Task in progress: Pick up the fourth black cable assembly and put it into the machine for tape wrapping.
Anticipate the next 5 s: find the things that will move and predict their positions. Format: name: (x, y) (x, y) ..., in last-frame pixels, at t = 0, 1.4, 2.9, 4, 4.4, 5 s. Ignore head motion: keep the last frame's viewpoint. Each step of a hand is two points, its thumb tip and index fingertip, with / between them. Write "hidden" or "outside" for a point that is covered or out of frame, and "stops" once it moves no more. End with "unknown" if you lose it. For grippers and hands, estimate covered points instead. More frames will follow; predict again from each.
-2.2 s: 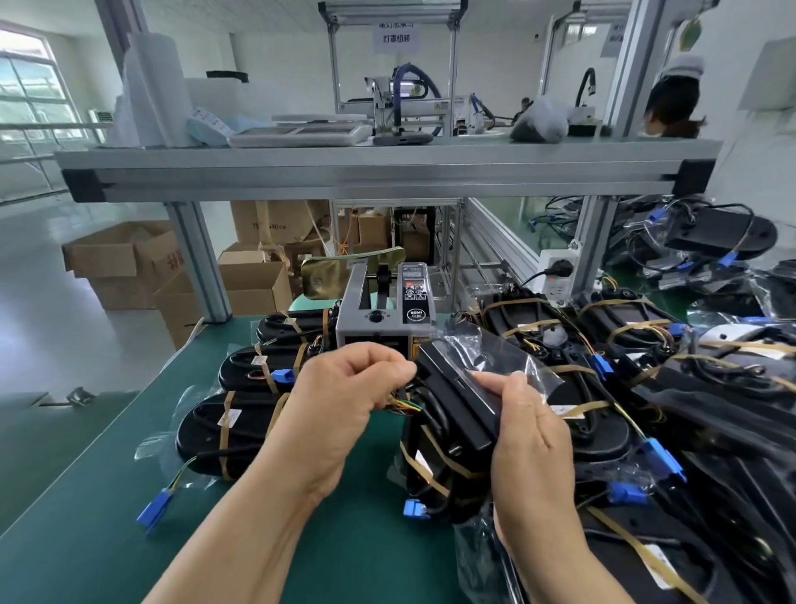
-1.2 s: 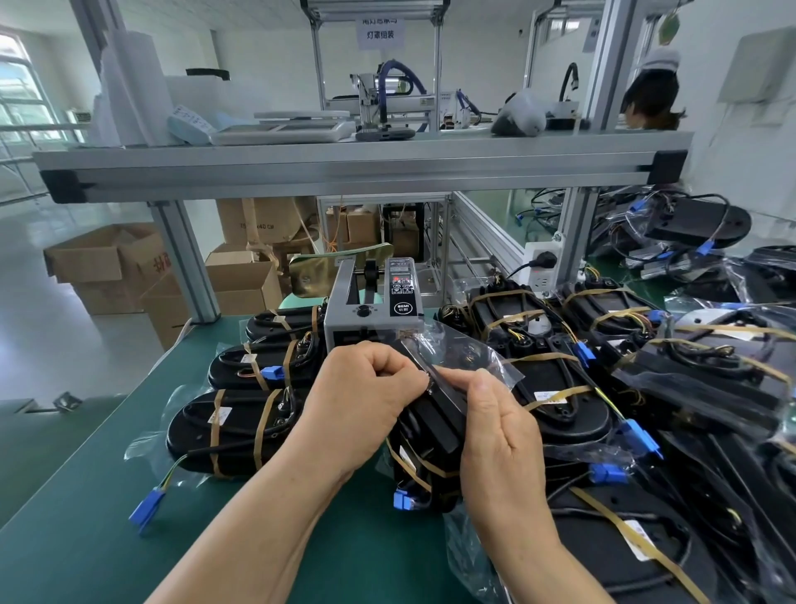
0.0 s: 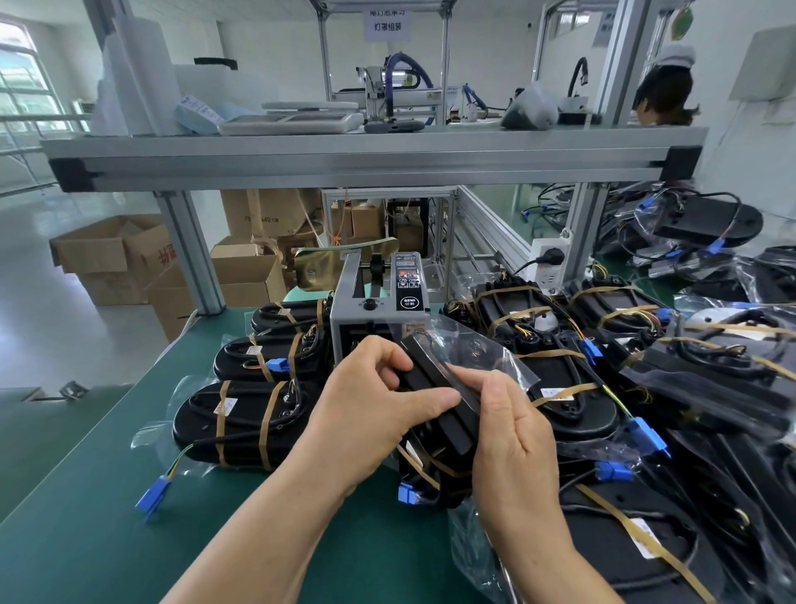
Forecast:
black cable assembly with blue connector: (445, 430) (402, 464) (430, 443) (431, 447) (439, 475) (438, 481)
left hand: (456, 394)/(413, 362) (396, 471)/(410, 402) (365, 339)/(360, 339) (392, 343)/(385, 355) (457, 447)/(448, 456) (457, 446)/(444, 459)
right hand: (495, 372)/(447, 371) (437, 416)/(423, 386) (507, 427)/(465, 420) (508, 426)/(466, 414) (499, 423)/(456, 417) (496, 424)/(453, 423)

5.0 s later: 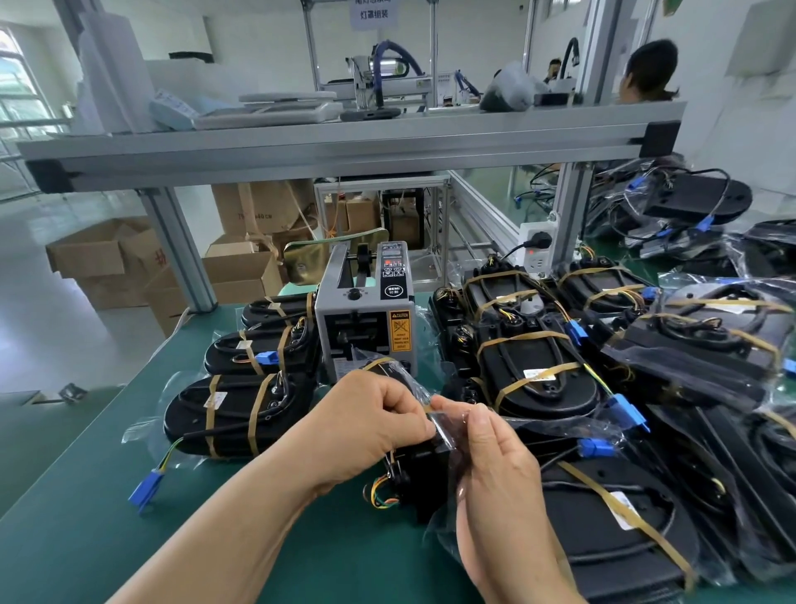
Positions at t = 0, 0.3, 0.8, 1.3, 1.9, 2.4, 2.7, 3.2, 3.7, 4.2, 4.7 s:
black cable assembly with blue connector: (418, 461) (420, 463) (411, 448) (416, 430) stops
left hand: (436, 427)/(422, 440) (443, 434)/(421, 424) (450, 447)/(406, 417) (449, 452)/(404, 412) (378, 348)/(378, 372) (361, 330)/(359, 334) (358, 327)/(355, 327) (398, 356)/(392, 369) (397, 357)/(388, 370) (401, 358)/(388, 360) unknown
right hand: (475, 404)/(432, 404) (475, 403)/(433, 400) (468, 408)/(425, 407) (378, 373)/(394, 360) (411, 349)/(416, 365) (415, 347)/(419, 365) (415, 347)/(419, 364) (405, 347)/(410, 366) stops

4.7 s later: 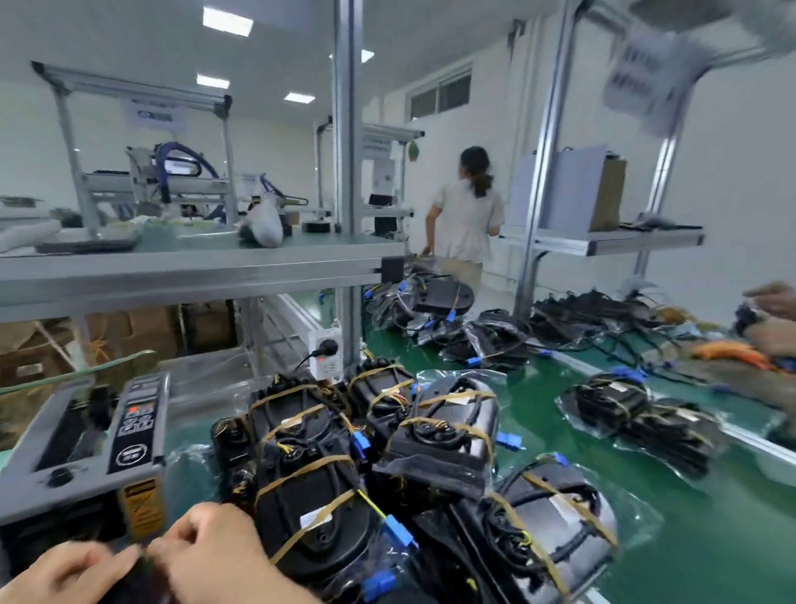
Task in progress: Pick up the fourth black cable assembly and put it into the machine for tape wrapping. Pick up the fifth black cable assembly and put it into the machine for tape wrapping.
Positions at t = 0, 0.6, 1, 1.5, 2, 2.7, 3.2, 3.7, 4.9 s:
black cable assembly with blue connector: (313, 504) (313, 504) (313, 504) (313, 504) (313, 504) (313, 504) (313, 504) (314, 502) outside

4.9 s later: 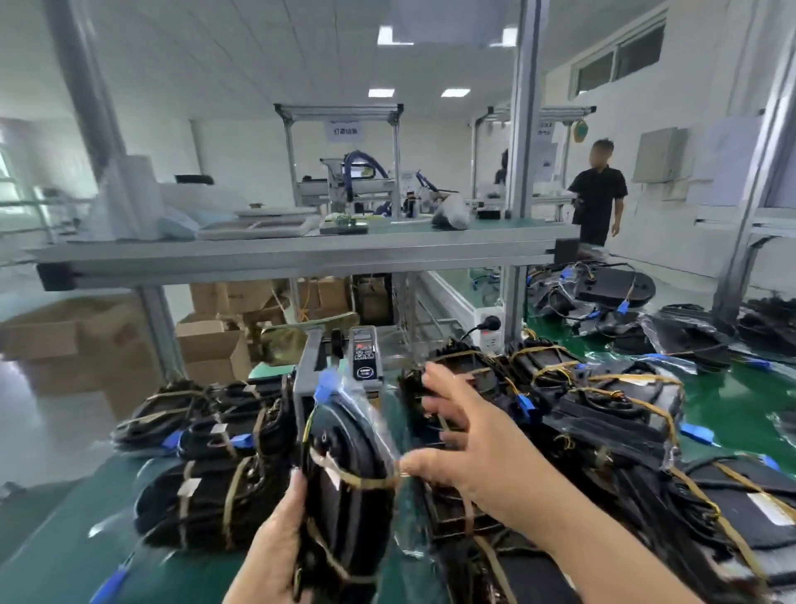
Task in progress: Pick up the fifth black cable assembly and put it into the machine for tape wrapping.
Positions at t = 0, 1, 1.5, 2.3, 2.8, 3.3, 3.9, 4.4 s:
black cable assembly with blue connector: (348, 492) (357, 523) (363, 501) (404, 480) (403, 479) (394, 484) (380, 503) (385, 502)
left hand: (315, 467)/(363, 480) (365, 446)/(357, 449) (340, 443)/(347, 408) (301, 427)/(313, 437) (331, 412)/(328, 418) (335, 399)/(331, 405) (376, 432)/(369, 455) (396, 445)/(394, 458)
right hand: (387, 485)/(407, 366) (338, 523)/(332, 453) (343, 507)/(344, 441) (383, 482)/(401, 427) (381, 475)/(408, 419) (372, 492)/(393, 429) (431, 433)/(376, 432) (427, 433)/(367, 440)

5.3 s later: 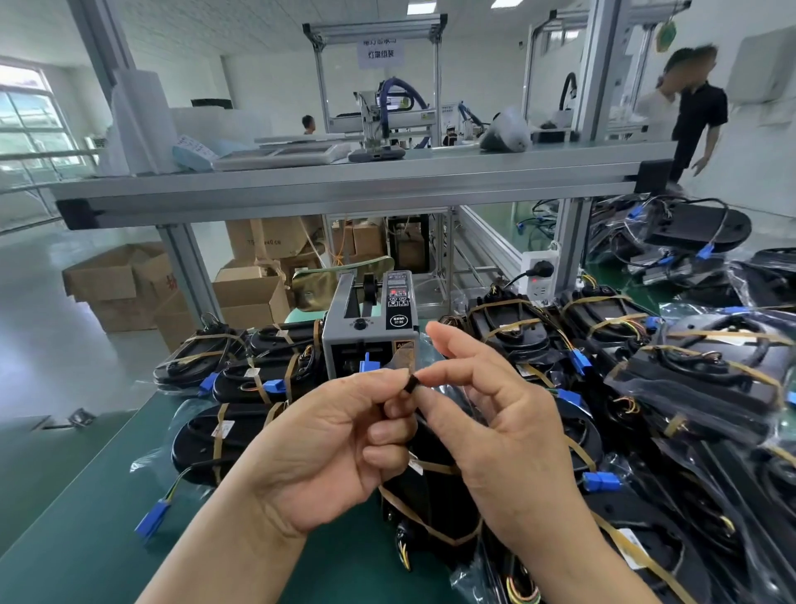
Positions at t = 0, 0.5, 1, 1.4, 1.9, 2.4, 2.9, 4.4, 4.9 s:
black cable assembly with blue connector: (429, 486) (429, 486) (429, 486) (406, 475) (399, 469) (400, 470) (398, 469) (395, 472) (377, 488)
small piece of black tape: (412, 384) (407, 385) (407, 389) (406, 366) hidden hidden hidden hidden hidden
left hand: (419, 387)/(424, 380) (413, 389)/(405, 396) (409, 373)/(402, 392) (410, 354)/(401, 373) (377, 406)/(376, 432) (395, 389)/(391, 408) (389, 388)/(387, 403) (417, 461)/(371, 397) (381, 508)/(382, 436)
right hand: (407, 399)/(405, 390) (411, 402)/(400, 390) (424, 398)/(433, 354) (365, 508)/(394, 400) (386, 470)/(391, 410) (387, 473)/(390, 415) (385, 477)/(391, 409) (399, 473)/(402, 412) (431, 447)/(432, 395)

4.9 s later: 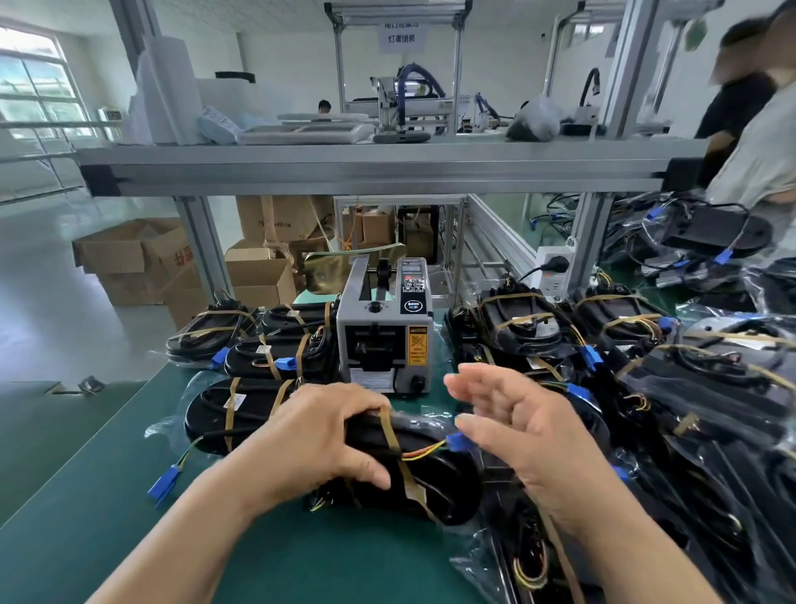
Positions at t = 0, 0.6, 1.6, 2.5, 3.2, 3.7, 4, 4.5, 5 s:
black cable assembly with blue connector: (396, 463) (425, 467) (423, 441) (444, 452) (441, 458) (443, 461) (441, 463) (436, 460) (438, 454)
left hand: (394, 484)/(397, 416) (417, 458)/(434, 463) (373, 356)/(378, 361) (417, 379)/(423, 395) (442, 430)/(438, 449) (446, 439)/(433, 445) (444, 410)/(424, 418) (430, 435)/(424, 436) (433, 435)/(426, 428)
right hand: (447, 429)/(450, 379) (472, 488)/(453, 430) (475, 399)/(474, 425) (460, 407)/(465, 439) (459, 409)/(459, 439) (459, 410)/(459, 439) (458, 409)/(459, 439) (455, 410)/(458, 439) (383, 368)/(404, 367)

